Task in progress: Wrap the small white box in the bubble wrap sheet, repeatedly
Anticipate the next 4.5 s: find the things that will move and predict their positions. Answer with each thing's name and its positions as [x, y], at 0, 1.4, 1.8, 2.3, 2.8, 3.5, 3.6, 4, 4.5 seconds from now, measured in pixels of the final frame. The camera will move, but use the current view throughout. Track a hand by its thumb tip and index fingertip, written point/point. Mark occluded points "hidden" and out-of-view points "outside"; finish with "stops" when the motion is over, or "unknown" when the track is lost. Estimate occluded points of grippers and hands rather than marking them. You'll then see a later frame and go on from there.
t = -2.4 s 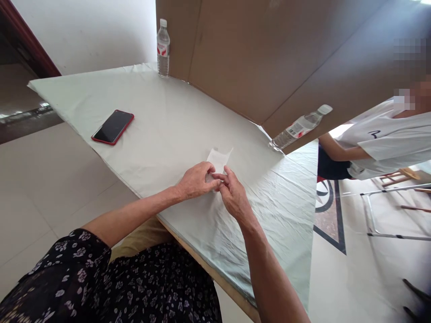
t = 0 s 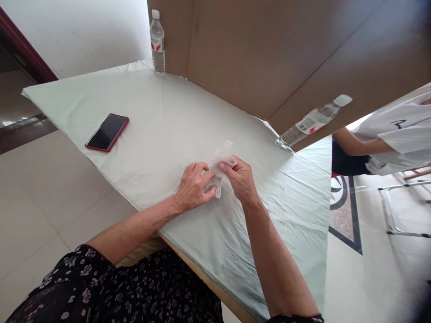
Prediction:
small white box with red logo: hidden [212, 181] [209, 181] [206, 181] [207, 181] [205, 178] [203, 179] [209, 179] [208, 180]
translucent bubble wrap sheet: [220, 169] [213, 177] [212, 172] [208, 172] [209, 176] [206, 177] [204, 177] [208, 179] [208, 179]
left hand: [212, 185]/[214, 177] [209, 172]/[204, 176] [212, 174]/[214, 159] [207, 174]/[207, 157] [206, 174]/[210, 157] [208, 165]/[209, 160] [208, 166]/[210, 161] [207, 167]/[210, 161] [208, 167]/[212, 164]
right hand: [220, 164]/[220, 165] [209, 187]/[214, 162] [211, 176]/[217, 158] [213, 174]/[218, 161] [210, 155]/[212, 148] [212, 170]/[208, 166] [209, 179]/[203, 175] [211, 185]/[222, 159] [213, 175]/[214, 166]

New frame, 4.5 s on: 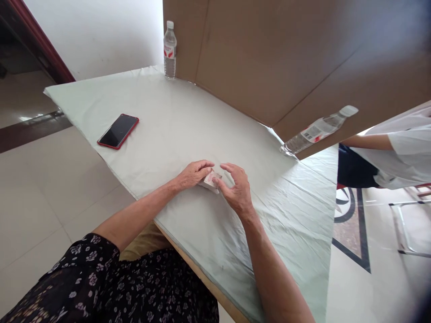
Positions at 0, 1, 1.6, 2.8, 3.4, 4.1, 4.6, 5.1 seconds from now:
translucent bubble wrap sheet: [211, 180] [211, 179] [210, 178] [210, 178] [211, 180] [216, 175] [218, 174] [220, 175]
left hand: [212, 169]/[215, 167] [207, 167]/[209, 172] [194, 165]/[200, 157] [200, 180]/[207, 156] [202, 185]/[212, 161] [207, 190]/[215, 158] [210, 182]/[215, 169] [212, 184]/[213, 175]
right hand: [216, 177]/[217, 169] [210, 187]/[219, 158] [223, 183]/[228, 168] [225, 172]/[222, 168] [214, 179]/[215, 171] [230, 149]/[227, 151] [250, 143]/[245, 147] [231, 172]/[230, 177]

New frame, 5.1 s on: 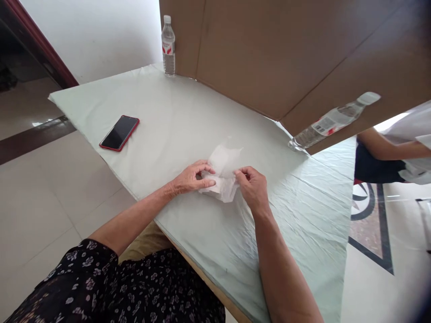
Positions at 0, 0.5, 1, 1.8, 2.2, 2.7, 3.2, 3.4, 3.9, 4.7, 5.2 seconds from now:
small white box with red logo: [215, 185] [221, 179] [221, 179] [233, 177] [272, 193] [272, 193] [272, 193] [272, 193] [273, 192] [218, 183] [217, 182]
translucent bubble wrap sheet: [222, 175] [222, 175] [221, 169] [217, 182] [218, 185] stops
left hand: [214, 184]/[215, 175] [192, 165]/[191, 167] [204, 175]/[209, 160] [205, 200]/[212, 171] [205, 201]/[214, 173] [199, 199]/[205, 169] [205, 203]/[211, 180] [202, 207]/[209, 176] [201, 196]/[206, 175] stops
right hand: [234, 171]/[233, 176] [248, 172]/[248, 174] [234, 174]/[236, 165] [230, 183]/[232, 169] [270, 190]/[282, 178] [221, 215]/[226, 183] [228, 203]/[228, 185] [229, 212]/[228, 191] [269, 196]/[275, 184] [218, 190]/[219, 173] [219, 190]/[222, 173]

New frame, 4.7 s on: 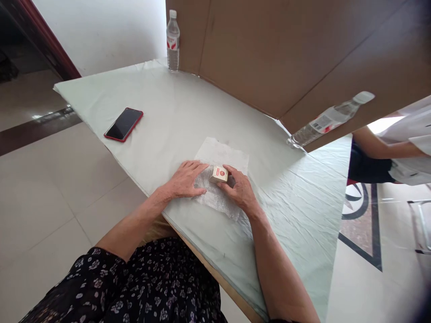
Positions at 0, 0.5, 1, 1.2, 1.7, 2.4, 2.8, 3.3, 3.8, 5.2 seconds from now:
translucent bubble wrap sheet: [220, 176] [220, 176] [220, 176] [220, 176] [220, 178] [223, 165] stops
left hand: [204, 189]/[210, 166] [204, 189]/[210, 166] [207, 191]/[212, 170] [199, 205]/[211, 185] [202, 196]/[208, 193] [214, 181]/[214, 180] [220, 169]/[218, 171] [220, 170]/[219, 172] [219, 170]/[217, 170] [211, 170]/[202, 169]
right hand: [220, 181]/[221, 166] [221, 181]/[224, 165] [222, 201]/[216, 202] [219, 208]/[217, 203] [219, 205]/[218, 201] [231, 181]/[227, 182] [229, 170]/[227, 173] [230, 171]/[227, 174] [223, 177]/[220, 177] [216, 179]/[213, 176]

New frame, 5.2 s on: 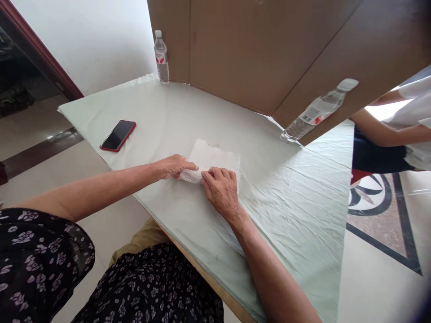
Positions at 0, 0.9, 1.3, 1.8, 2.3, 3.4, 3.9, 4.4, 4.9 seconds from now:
translucent bubble wrap sheet: [212, 165] [217, 165] [220, 165] [222, 171] [224, 171] [218, 165] stops
left hand: [199, 171]/[191, 171] [205, 174]/[199, 170] [205, 174]/[207, 172] [208, 176]/[212, 178] [210, 178]/[212, 180] [214, 176]/[211, 171] [211, 179]/[216, 169] [213, 179]/[219, 162] [212, 179]/[221, 175]
right hand: [206, 180]/[203, 177] [206, 179]/[204, 175] [210, 180]/[207, 182] [242, 181]/[246, 176] [226, 178]/[243, 165] [219, 181]/[225, 158] [231, 166]/[237, 152] [226, 168]/[227, 151] [226, 165]/[228, 154]

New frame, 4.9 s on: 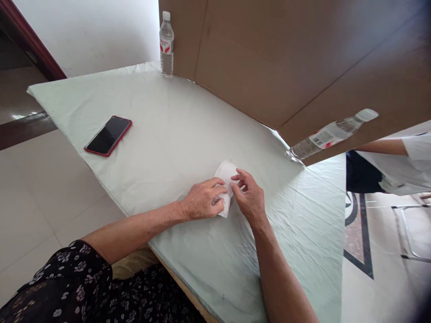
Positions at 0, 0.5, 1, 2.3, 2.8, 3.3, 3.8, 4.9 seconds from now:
translucent bubble wrap sheet: [226, 184] [226, 185] [226, 182] [226, 180] [226, 186] [226, 200] [221, 204] [215, 204]
left hand: [219, 199]/[228, 195] [218, 200]/[227, 196] [219, 200]/[227, 196] [218, 197]/[225, 192] [219, 194]/[218, 181] [223, 197]/[222, 191] [221, 199]/[221, 194] [214, 208]/[221, 196]
right hand: [234, 183]/[235, 169] [227, 172]/[233, 164] [229, 172]/[228, 170] [232, 168]/[231, 166] [231, 179]/[230, 179] [227, 200]/[222, 197] [226, 207]/[220, 201] [220, 210]/[215, 201]

